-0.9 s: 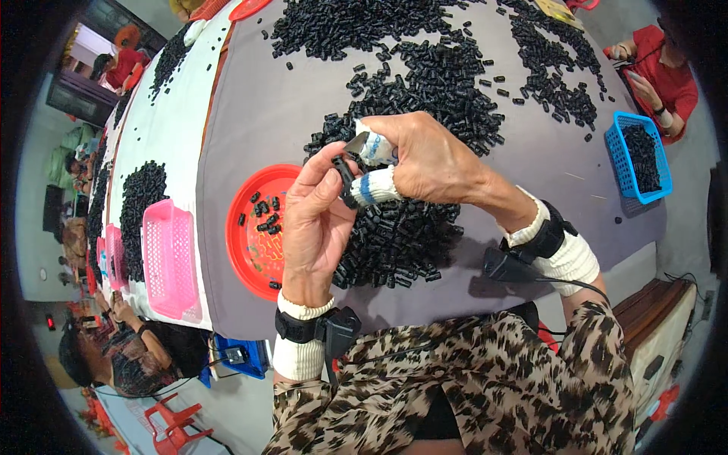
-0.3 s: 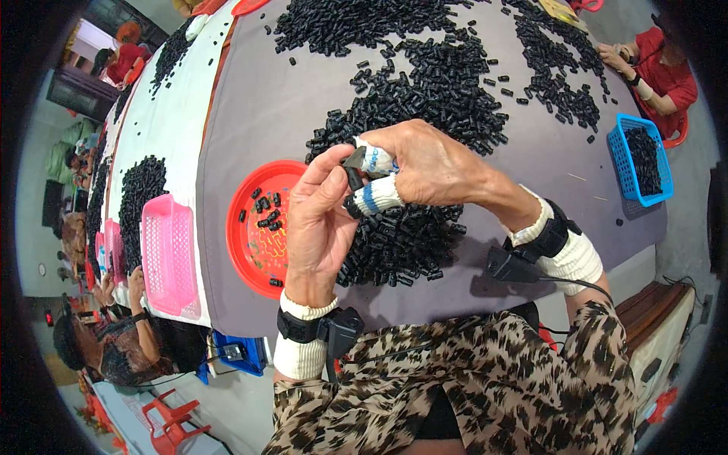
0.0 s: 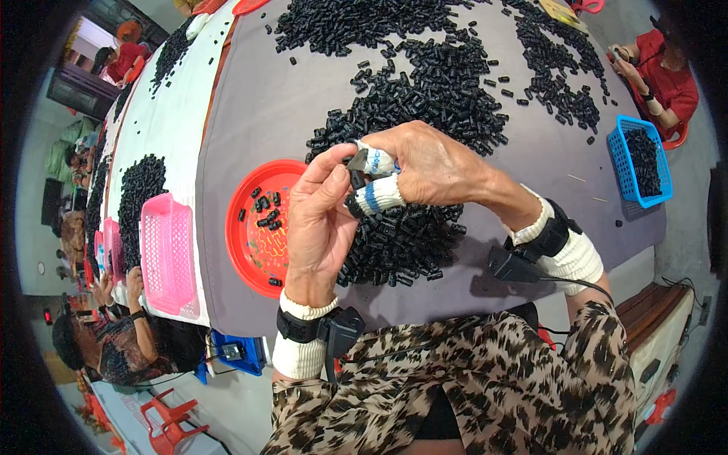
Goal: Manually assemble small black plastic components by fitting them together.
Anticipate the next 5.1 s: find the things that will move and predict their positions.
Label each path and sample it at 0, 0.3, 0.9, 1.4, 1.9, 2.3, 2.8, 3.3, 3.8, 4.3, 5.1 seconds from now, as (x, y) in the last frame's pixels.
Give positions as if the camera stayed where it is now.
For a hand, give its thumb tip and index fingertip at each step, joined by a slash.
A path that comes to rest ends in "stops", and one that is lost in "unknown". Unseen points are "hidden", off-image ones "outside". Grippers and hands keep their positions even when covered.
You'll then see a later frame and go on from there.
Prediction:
small cloth-wrapped trimming blade: (359, 159) (360, 162) (366, 156) (367, 163) (364, 150) (363, 153) (363, 161) (363, 165) (370, 142) (421, 138) (367, 143)
left hand: (339, 168)/(349, 144) (341, 171)/(350, 148) (341, 169)/(352, 146) (346, 171)/(357, 148) (334, 168)/(346, 144) (344, 164)/(353, 149) (337, 165)/(353, 149) (339, 162)/(353, 148) (271, 182)/(270, 168) (432, 203)/(426, 191) (313, 166)/(325, 151)
right hand: (370, 200)/(373, 176) (367, 201)/(375, 182) (368, 204)/(377, 177) (374, 205)/(377, 179) (363, 195)/(372, 173) (366, 195)/(372, 173) (369, 200)/(380, 178) (369, 201)/(380, 181) (373, 172)/(382, 159) (433, 157)/(438, 157) (356, 182)/(367, 165)

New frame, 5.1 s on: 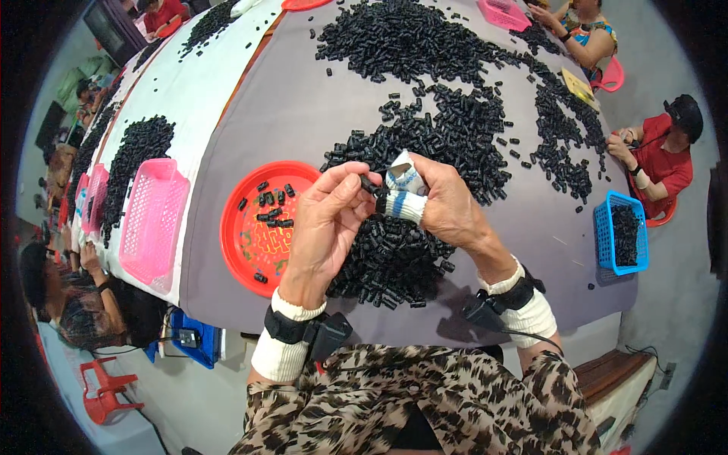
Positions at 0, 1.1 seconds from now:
small cloth-wrapped trimming blade: (399, 169) (380, 166)
right hand: (383, 201)/(393, 188) (369, 210)/(382, 188)

